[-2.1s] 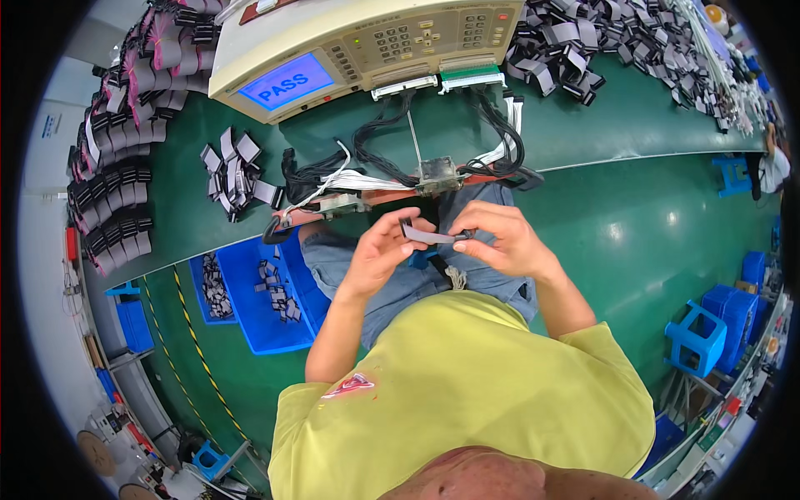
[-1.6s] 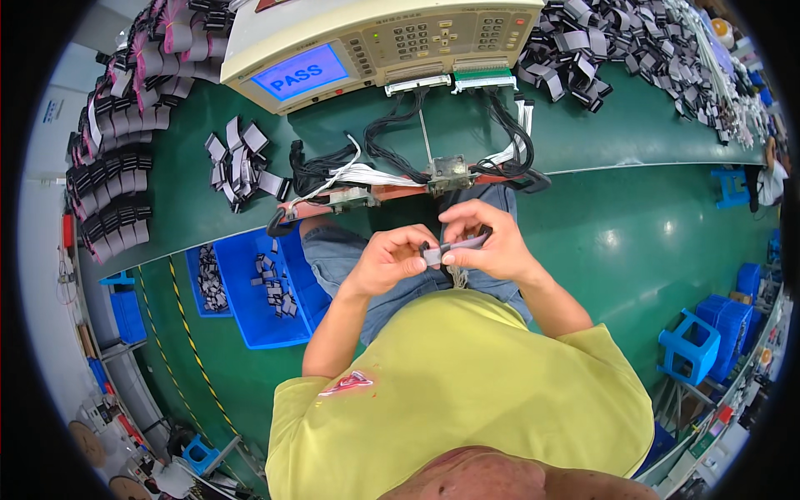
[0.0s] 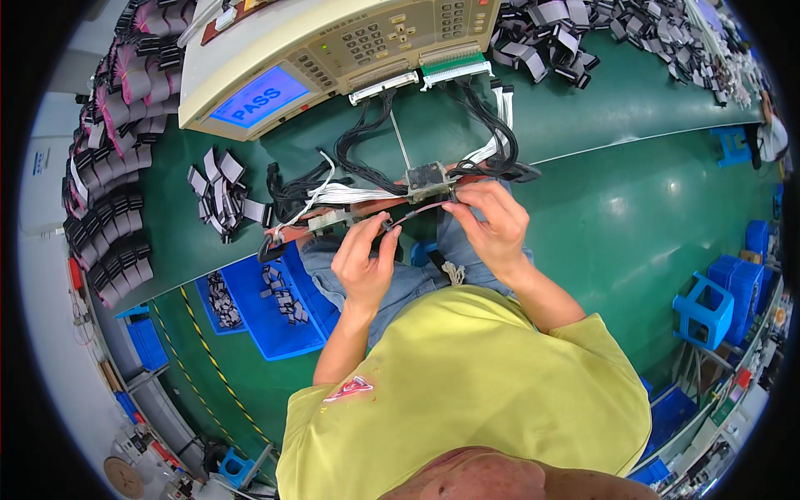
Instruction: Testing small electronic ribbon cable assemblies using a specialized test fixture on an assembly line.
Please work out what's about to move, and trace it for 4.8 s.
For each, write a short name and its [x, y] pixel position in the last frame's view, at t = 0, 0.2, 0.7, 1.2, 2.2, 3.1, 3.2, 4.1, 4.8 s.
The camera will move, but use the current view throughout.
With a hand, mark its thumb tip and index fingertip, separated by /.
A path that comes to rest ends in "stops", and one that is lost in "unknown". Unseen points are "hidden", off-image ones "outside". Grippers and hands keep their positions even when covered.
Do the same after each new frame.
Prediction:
grey ribbon cable with black connectors: [419, 210] [419, 210] [420, 210] [422, 223] [415, 204] [430, 208] [429, 210] [431, 214] [439, 304]
grey ribbon cable with black connectors: [255, 210] [255, 210] [255, 210] [255, 210] [255, 210] [253, 201] [249, 202] [240, 197] [266, 188]
left hand: [395, 228]/[383, 214] [396, 229]/[384, 215] [396, 230]/[385, 216] [418, 229]/[414, 216] [414, 209]/[407, 207] [270, 206]/[263, 208] [261, 204]/[255, 205] [215, 213]/[214, 200] [246, 209]/[236, 195]
right hand: [448, 204]/[461, 195] [448, 204]/[462, 196] [450, 202]/[467, 191] [419, 235]/[428, 226] [415, 208]/[429, 208] [437, 218]/[443, 210] [437, 220]/[443, 213] [433, 226]/[440, 213] [441, 260]/[455, 259]

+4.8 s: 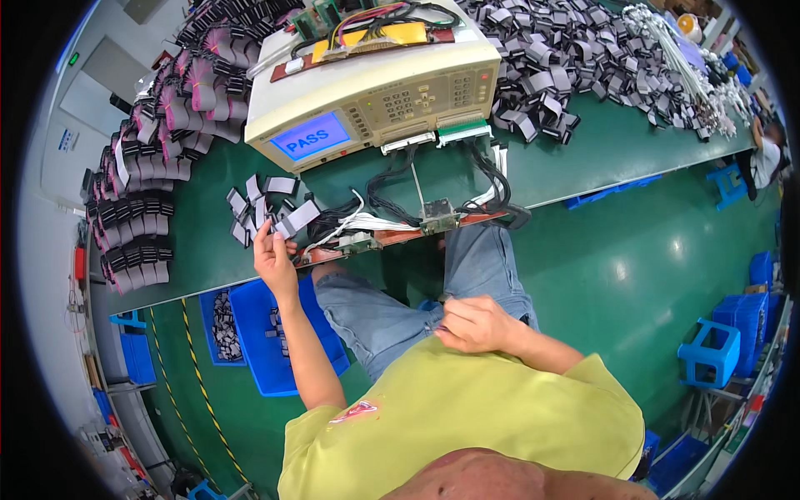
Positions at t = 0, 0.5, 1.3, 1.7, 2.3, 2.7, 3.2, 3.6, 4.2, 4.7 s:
grey ribbon cable with black connectors: [442, 329] [517, 107] hidden hidden hidden hidden hidden hidden hidden hidden
grey ribbon cable with black connectors: [298, 219] [286, 237] [425, 264] [425, 271] [432, 268] [434, 246] [431, 240] [429, 239] [428, 256] [427, 241]
left hand: [277, 234]/[269, 221] [264, 257]/[255, 244] [429, 289]/[425, 268] [422, 279]/[417, 264] [421, 278]/[409, 272] [421, 262]/[412, 249] [418, 257]/[409, 245] [419, 256]/[410, 245] [427, 264]/[423, 252] [425, 251]/[419, 243]
right hand: [446, 290]/[458, 288] [510, 124]/[520, 103] [431, 268]/[436, 232] [434, 275]/[437, 254] [452, 275]/[463, 266] [459, 244]/[466, 232] [457, 237]/[465, 229] [455, 231]/[466, 227] [428, 270]/[435, 255] [429, 247]/[436, 243]

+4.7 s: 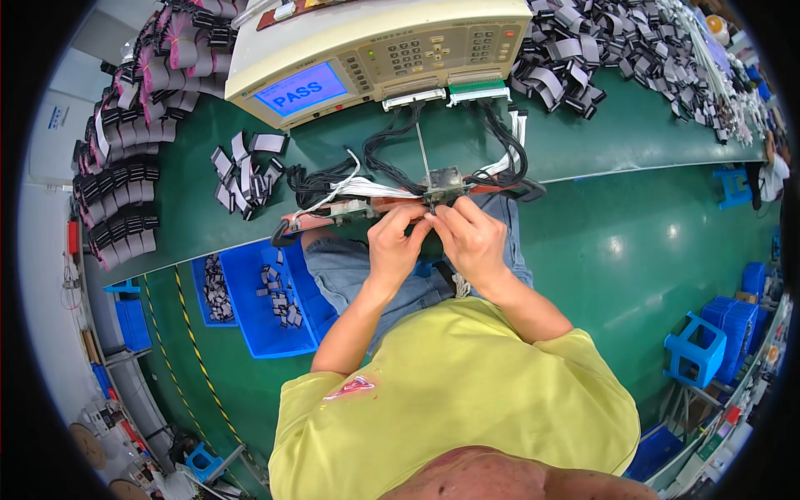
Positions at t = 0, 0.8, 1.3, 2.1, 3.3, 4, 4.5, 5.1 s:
grey ribbon cable with black connectors: [431, 210] [427, 202] [442, 211] [443, 213] [563, 177] hidden hidden hidden
grey ribbon cable with black connectors: hidden hidden hidden [264, 162] [332, 196] [420, 232] [439, 238] [440, 229]
left hand: [428, 219]/[422, 211] [426, 210]/[421, 208] [277, 188]/[263, 186] [244, 176]/[258, 173] [303, 211]/[307, 191] [387, 238]/[396, 216] [417, 248]/[418, 222] [424, 239]/[409, 230]
right hand: [433, 217]/[441, 214] [430, 207]/[444, 209] [444, 218]/[455, 208] [444, 221]/[453, 213] [553, 177]/[562, 187] [474, 227]/[478, 192] [457, 246]/[460, 225] [461, 234]/[470, 222]

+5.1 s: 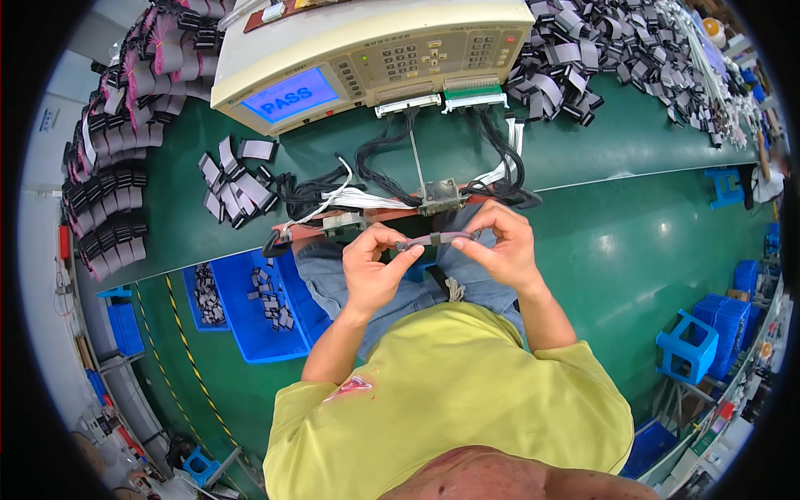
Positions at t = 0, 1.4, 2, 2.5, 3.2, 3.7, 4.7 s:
grey ribbon cable with black connectors: [435, 239] [430, 224] [429, 219] [424, 246] [425, 217] stops
left hand: [418, 250]/[403, 240] [410, 241]/[399, 225] [411, 240]/[400, 226] [413, 249]/[410, 237] [421, 225]/[417, 218] stops
right hand: [456, 244]/[465, 232] [454, 219]/[471, 213] [455, 209]/[471, 204] [418, 256]/[428, 234] [427, 225]/[434, 221] stops

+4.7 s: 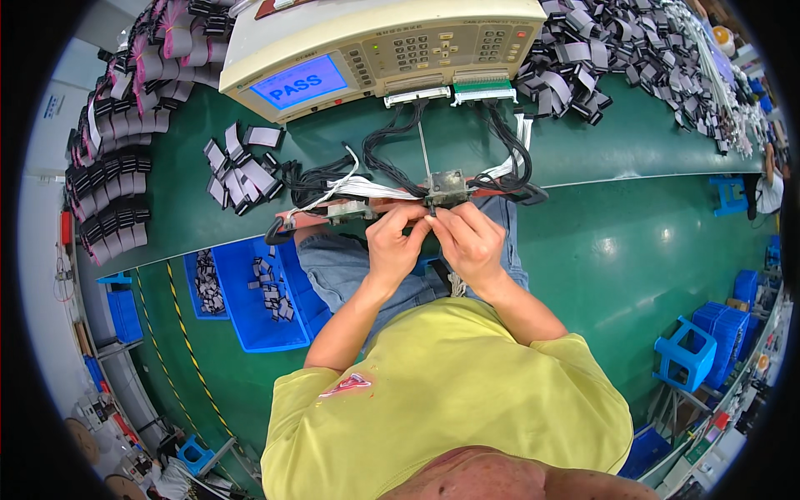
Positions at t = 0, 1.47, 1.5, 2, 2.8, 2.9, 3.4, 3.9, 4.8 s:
grey ribbon cable with black connectors: [431, 211] [440, 213] [441, 212] [443, 210] [444, 212] [445, 212] [442, 197] [529, 190] hidden
left hand: [428, 217]/[423, 210] [395, 238]/[388, 242] [391, 237]/[385, 241] [291, 211]/[278, 204] [273, 194]/[276, 197] [273, 192]/[277, 196] [271, 190]/[274, 193] [268, 195]/[270, 200] [261, 152]/[240, 140]
right hand: [433, 219]/[440, 215] [435, 234]/[444, 213] [435, 236]/[444, 213] [439, 237]/[445, 207] [441, 223]/[453, 212] [440, 222]/[452, 209] [433, 212]/[450, 213] [522, 188]/[543, 210] [530, 221]/[526, 220]

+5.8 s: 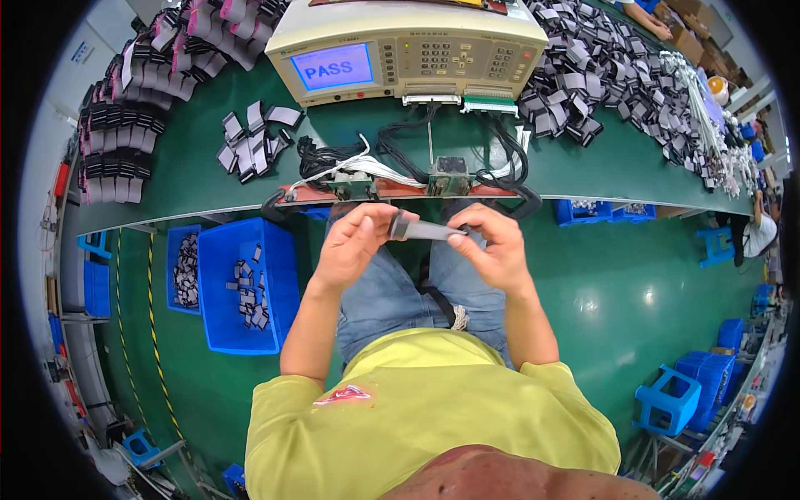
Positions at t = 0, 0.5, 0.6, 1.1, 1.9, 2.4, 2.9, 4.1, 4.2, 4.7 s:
grey ribbon cable with black connectors: [428, 230] [445, 230] [446, 226] [454, 232] [430, 250] [439, 209] [445, 227] [439, 199] stops
left hand: [371, 224]/[399, 210] [420, 242]/[414, 227] [421, 237]/[411, 223] [441, 261]/[433, 240] [404, 254]/[396, 237] [414, 222]/[404, 211] [420, 230]/[418, 215] [412, 211]/[405, 194] stops
right hand: [448, 240]/[450, 227] [460, 236]/[469, 227] [462, 232]/[472, 224] [443, 250]/[442, 235] [447, 262]/[453, 249] [460, 216]/[467, 201] [453, 237]/[458, 224] [465, 205]/[474, 204] [465, 204]/[474, 203] [465, 199]/[475, 197]

